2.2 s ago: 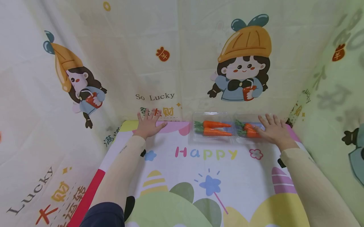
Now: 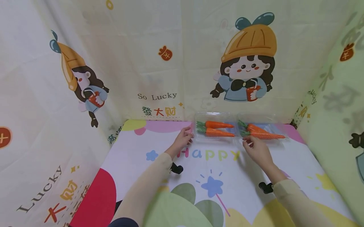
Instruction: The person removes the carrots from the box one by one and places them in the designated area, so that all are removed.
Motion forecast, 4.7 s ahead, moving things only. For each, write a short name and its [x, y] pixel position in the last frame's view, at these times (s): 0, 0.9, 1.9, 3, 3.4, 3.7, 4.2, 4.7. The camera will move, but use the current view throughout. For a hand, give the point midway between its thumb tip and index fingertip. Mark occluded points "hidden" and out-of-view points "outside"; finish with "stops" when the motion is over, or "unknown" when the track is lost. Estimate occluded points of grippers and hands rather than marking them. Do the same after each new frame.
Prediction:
clear plastic clamshell box: [216, 129] [215, 132] [214, 142] [212, 152] [209, 156] stops
orange carrot with green top: [217, 125] [215, 127] [214, 137] [213, 147] [211, 151] stops
orange carrot with green top: [217, 133] [216, 135] [214, 145] [213, 158] [212, 162] stops
left hand: [191, 132] [191, 137] [187, 144] [185, 155] [181, 159] [181, 162] [184, 165] [184, 165]
right hand: [246, 142] [246, 145] [240, 151] [237, 162] [237, 166] [236, 168] [237, 171] [237, 172]

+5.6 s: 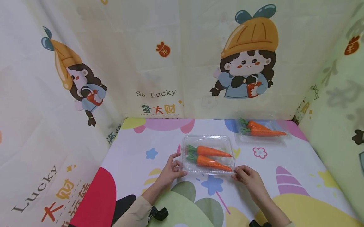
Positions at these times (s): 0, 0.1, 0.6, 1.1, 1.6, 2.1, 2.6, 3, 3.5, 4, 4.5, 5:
left hand: [183, 164] [183, 164] [183, 165] [183, 166] [183, 168] [183, 169] [182, 166] [182, 168] [180, 159] [180, 150] [180, 137] [180, 129]
right hand: [236, 170] [236, 170] [236, 171] [235, 171] [236, 171] [236, 170] [235, 170] [237, 169] [237, 164] [234, 159] stops

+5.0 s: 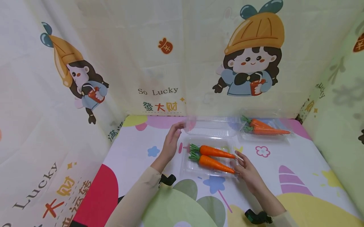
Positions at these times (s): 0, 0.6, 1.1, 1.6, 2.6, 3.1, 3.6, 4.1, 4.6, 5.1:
orange carrot with green top: [213, 152] [214, 157] [214, 159] [214, 159] [214, 159] [214, 159] [214, 159] [214, 159] [213, 162] [212, 163]
orange carrot with green top: [213, 164] [214, 170] [214, 171] stops
left hand: [182, 127] [185, 127] [185, 129] [184, 133] [183, 140] [183, 153] [184, 160] stops
right hand: [235, 159] [236, 165] [237, 168] [237, 168] [237, 167] [239, 162] [231, 153] [214, 156] [206, 161] [207, 163]

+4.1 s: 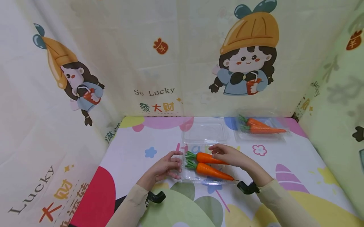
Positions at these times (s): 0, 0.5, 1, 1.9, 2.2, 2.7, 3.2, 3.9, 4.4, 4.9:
orange carrot with green top: [210, 159] [210, 162] [209, 163] [209, 163] [209, 164] [209, 167] [210, 167] [219, 160] [227, 161] [234, 162]
right hand: [211, 155] [203, 161] [204, 162] [204, 158] [205, 159] [204, 162] [207, 159] [220, 151] [228, 152] [235, 153]

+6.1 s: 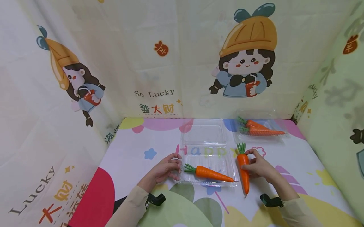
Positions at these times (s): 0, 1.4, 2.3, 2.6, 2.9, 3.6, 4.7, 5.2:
orange carrot with green top: [210, 174] [210, 174] [210, 174] [210, 174] [210, 174] [208, 174] [207, 173] [209, 166]
right hand: [245, 161] [252, 156] [226, 161] [216, 165] [210, 168] [199, 172] [200, 173] [205, 158]

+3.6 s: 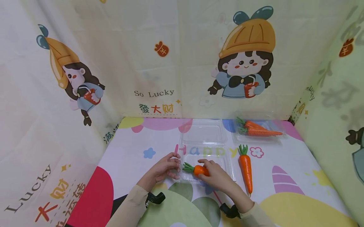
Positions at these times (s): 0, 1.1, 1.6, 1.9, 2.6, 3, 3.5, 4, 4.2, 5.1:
orange carrot with green top: [207, 173] [206, 173] [208, 165] [208, 165] [209, 164] [213, 164] [220, 165] [228, 166] [233, 167] [250, 169]
right hand: [198, 172] [199, 173] [204, 157] [206, 155] [209, 154] [213, 154] [220, 155] [229, 157] [234, 157] [252, 158]

